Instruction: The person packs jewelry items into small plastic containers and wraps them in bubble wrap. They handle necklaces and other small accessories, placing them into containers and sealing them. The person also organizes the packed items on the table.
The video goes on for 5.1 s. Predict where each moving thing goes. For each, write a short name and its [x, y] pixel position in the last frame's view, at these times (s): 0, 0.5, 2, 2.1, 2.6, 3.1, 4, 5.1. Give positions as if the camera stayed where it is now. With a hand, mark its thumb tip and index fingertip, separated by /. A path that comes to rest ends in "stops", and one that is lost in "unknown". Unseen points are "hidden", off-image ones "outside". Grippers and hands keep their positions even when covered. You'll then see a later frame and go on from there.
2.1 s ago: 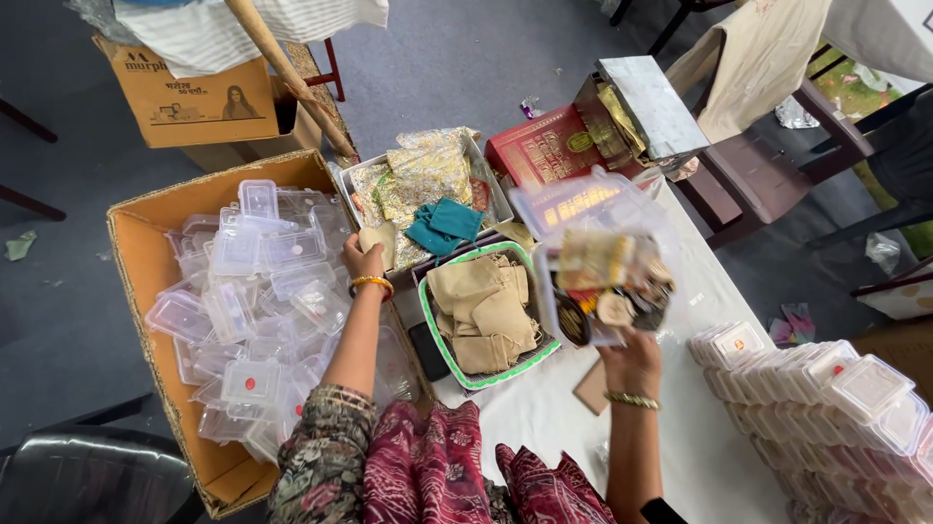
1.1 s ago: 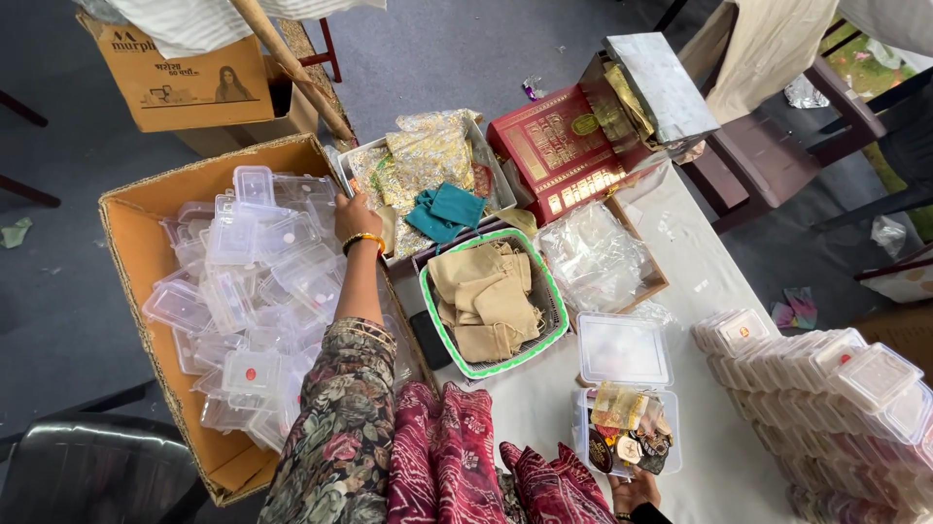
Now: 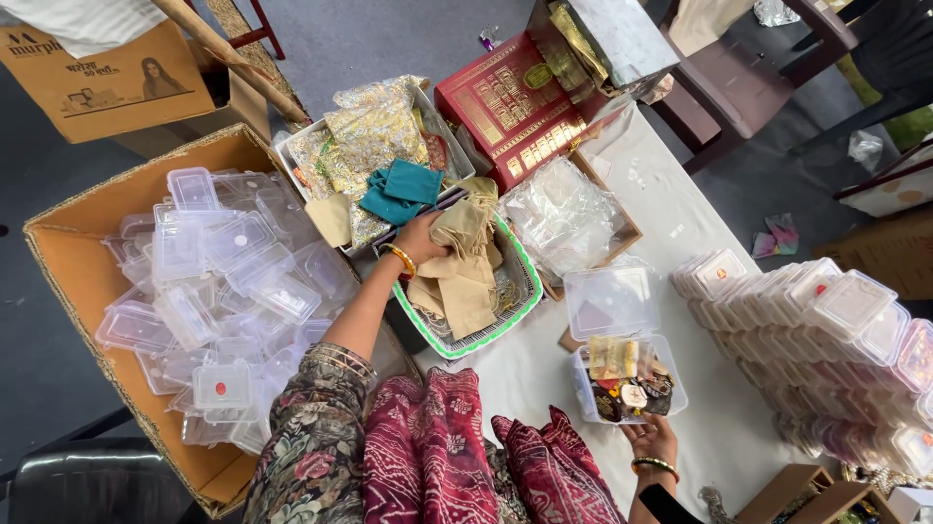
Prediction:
pile of beige cloth pouches: [459, 265] [468, 267] [470, 261] [469, 257] [471, 260] [478, 257] [472, 263] [464, 282]
pink mesh pouch: hidden hidden hidden hidden hidden hidden [534, 296] [523, 325]
small clear plastic bag: hidden hidden hidden hidden hidden hidden [541, 315] [513, 362]
left hand: [452, 255]/[449, 212] [447, 289]/[470, 251] [455, 294]/[458, 229] [462, 304]/[461, 231] [443, 283]/[459, 226] [434, 264]/[461, 231] [428, 265]/[460, 236] [412, 250]/[409, 241]
right hand: [652, 412]/[644, 408] [662, 404]/[655, 400] [487, 312]/[463, 292] [491, 300]/[473, 292] [490, 309]/[485, 306] [489, 313]/[493, 306] [566, 287]/[562, 287] [521, 321]/[526, 321]

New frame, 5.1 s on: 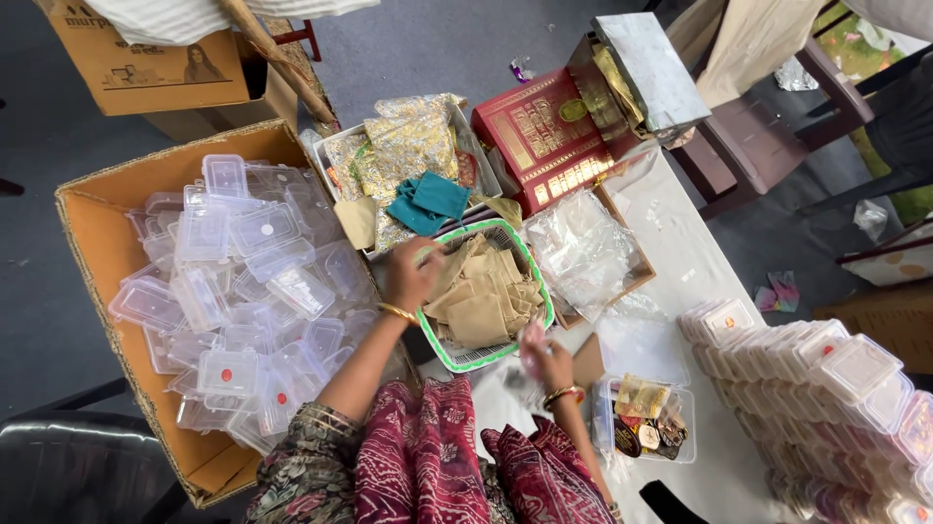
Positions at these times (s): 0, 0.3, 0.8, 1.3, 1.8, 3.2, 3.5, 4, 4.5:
green-rimmed basket with purple tray: [483, 294] [474, 293] [480, 303] [562, 365] [631, 391] [501, 127] [448, 133] [402, 179] [400, 165]
white box of glittery pouches: [408, 173] [405, 174] [406, 171] [416, 185] [446, 246] [501, 303] [488, 293] [488, 293] [478, 287]
pink mesh pouch: [532, 346] [523, 354] [520, 367] [610, 432] [641, 467] [578, 187] [528, 154] [518, 150] [602, 266]
small clear plastic bag: [518, 383] [512, 386] [509, 397] [554, 433] [609, 478] hidden hidden [527, 215] [582, 301]
left hand: [438, 257]/[437, 247] [355, 223]/[334, 203] [351, 211]/[333, 195] [376, 224]/[347, 204] [458, 300]/[390, 283] [474, 338]/[436, 312] [378, 224]/[368, 201] [420, 234]/[417, 227] [461, 306]/[467, 248]
right hand: [531, 342]/[535, 344] [514, 339]/[514, 342] [514, 350]/[517, 353] [600, 421]/[594, 418] [642, 455]/[642, 442] [560, 193]/[552, 190] [513, 155]/[514, 156] [500, 155]/[513, 146] [587, 253]/[588, 247]

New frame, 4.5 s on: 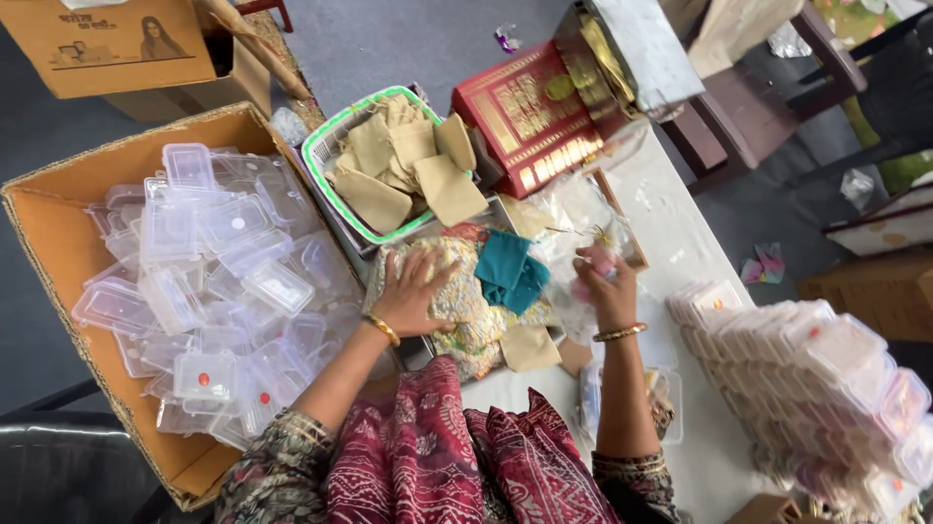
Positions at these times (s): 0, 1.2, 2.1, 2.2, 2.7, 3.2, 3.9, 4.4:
clear lidded plastic box of trinkets: [641, 403] [629, 416] [658, 490] [645, 470] [596, 308] [539, 124] [554, 133] [554, 133]
pink mesh pouch: [595, 269] [505, 305] stops
small clear plastic bag: [574, 303] [454, 346] [466, 349] stops
left hand: [453, 319]/[457, 260] [537, 380]/[550, 363] [596, 510]/[622, 481] [612, 475]/[618, 424] [541, 317]/[539, 279] [534, 155]/[495, 150] [576, 476]/[590, 457] [549, 504]/[553, 492]
right hand: [580, 263]/[582, 255] [640, 433]/[640, 438] [650, 512]/[646, 501] [651, 504]/[648, 490] [623, 361]/[648, 333] [569, 396]/[578, 371] [538, 449]/[539, 440] [577, 454]/[604, 441]

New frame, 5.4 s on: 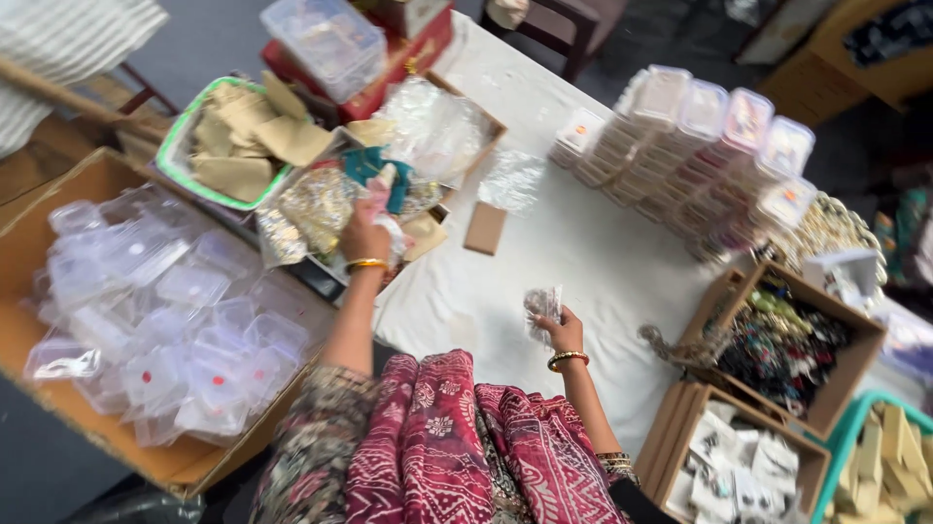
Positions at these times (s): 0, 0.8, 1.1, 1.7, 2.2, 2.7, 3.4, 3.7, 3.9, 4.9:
small clear plastic bag: [382, 237] [545, 268] [546, 283] [508, 317] [390, 241] [359, 201] [551, 318] [518, 306] [515, 301] [512, 296]
small packet of silver jewelry: [542, 309] [559, 356] [557, 362] [585, 365] [586, 363] [580, 359] [596, 374] [595, 371] [585, 357] [549, 336]
left hand: [378, 221]/[369, 206] [517, 302]/[533, 291] [520, 285]/[541, 264] [525, 276]/[519, 265] [386, 229]/[379, 222] [330, 185]/[320, 181] [514, 293]/[521, 300] [547, 317]/[546, 306] [549, 349]/[552, 322] [524, 325]/[543, 316]
right hand: [536, 318]/[544, 306] [557, 365]/[571, 347] [551, 373]/[562, 353] [583, 373]/[599, 356] [584, 372]/[600, 356] [579, 370]/[595, 355] [591, 383]/[607, 370] [591, 376]/[603, 364] [585, 367]/[593, 353] [546, 343]/[554, 324]

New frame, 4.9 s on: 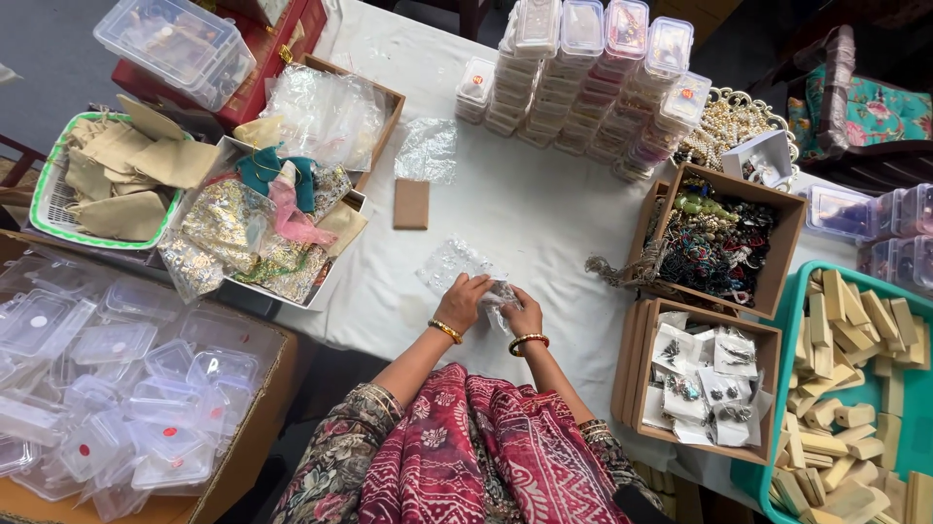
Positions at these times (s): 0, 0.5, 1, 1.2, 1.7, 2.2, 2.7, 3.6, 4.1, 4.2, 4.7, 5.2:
small clear plastic bag: [459, 269] [473, 260] [480, 255] [482, 253] [484, 251] [481, 251] [490, 243] [495, 272] stops
small packet of silver jewelry: [503, 298] [501, 295] [497, 274] [495, 266] [490, 255] [487, 253] [493, 245] [496, 267] stops
left hand: [474, 295]/[491, 281] [488, 300]/[502, 285] [486, 305]/[507, 290] [481, 304]/[509, 281] [471, 317]/[490, 288] [479, 304]/[491, 285] [477, 248]/[477, 243] [473, 291]/[481, 284] [476, 273]/[472, 264] [478, 273]/[475, 267] [481, 297]/[500, 274] [490, 298]/[496, 278]
right hand: [502, 307]/[506, 286] [497, 298]/[501, 283] [503, 290]/[517, 283] [506, 284]/[527, 278] [503, 290]/[522, 281] [512, 298]/[499, 276] [517, 263]/[510, 254] [513, 294]/[510, 292] [485, 302]/[485, 281] [497, 292]/[501, 287] [506, 277]/[512, 277] [502, 285]/[511, 241]

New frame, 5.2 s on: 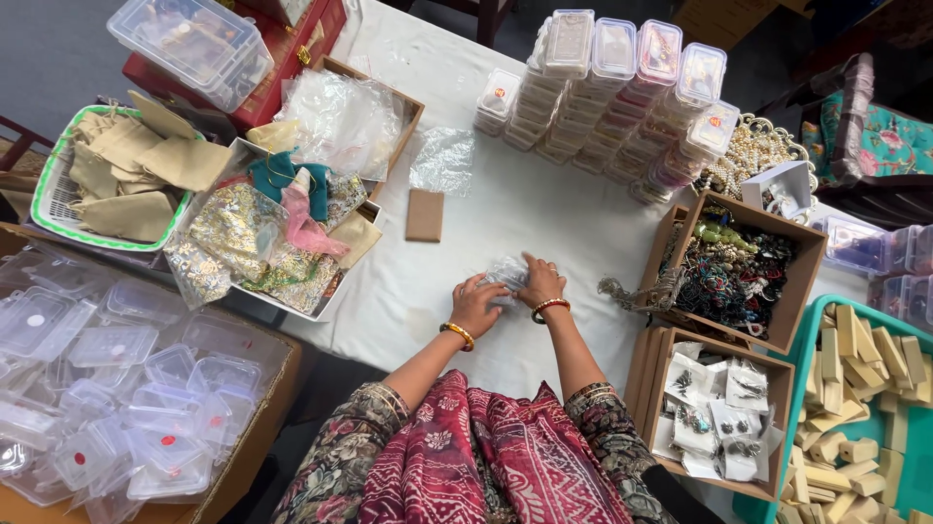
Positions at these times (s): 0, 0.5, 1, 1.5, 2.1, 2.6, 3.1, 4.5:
small clear plastic bag: [507, 278] [498, 294] [510, 308] [520, 305] [522, 301] [525, 308] [543, 306] [575, 332]
small packet of silver jewelry: [507, 278] [498, 294] [510, 308] [520, 305] [522, 301] [525, 308] [543, 306] [575, 332]
left hand: [500, 312]/[507, 293] [489, 283]/[493, 274] [509, 295]/[509, 279] [526, 317]/[518, 274] [512, 297]/[506, 279] [503, 303]/[483, 263] [181, 333]/[174, 326] [483, 327]/[508, 297]
right hand: [513, 298]/[524, 254] [514, 298]/[510, 289] [523, 299]/[519, 279] [519, 307]/[518, 289] [521, 309]/[519, 288] [522, 307]/[520, 296] [547, 299]/[549, 294] [575, 328]/[580, 321]

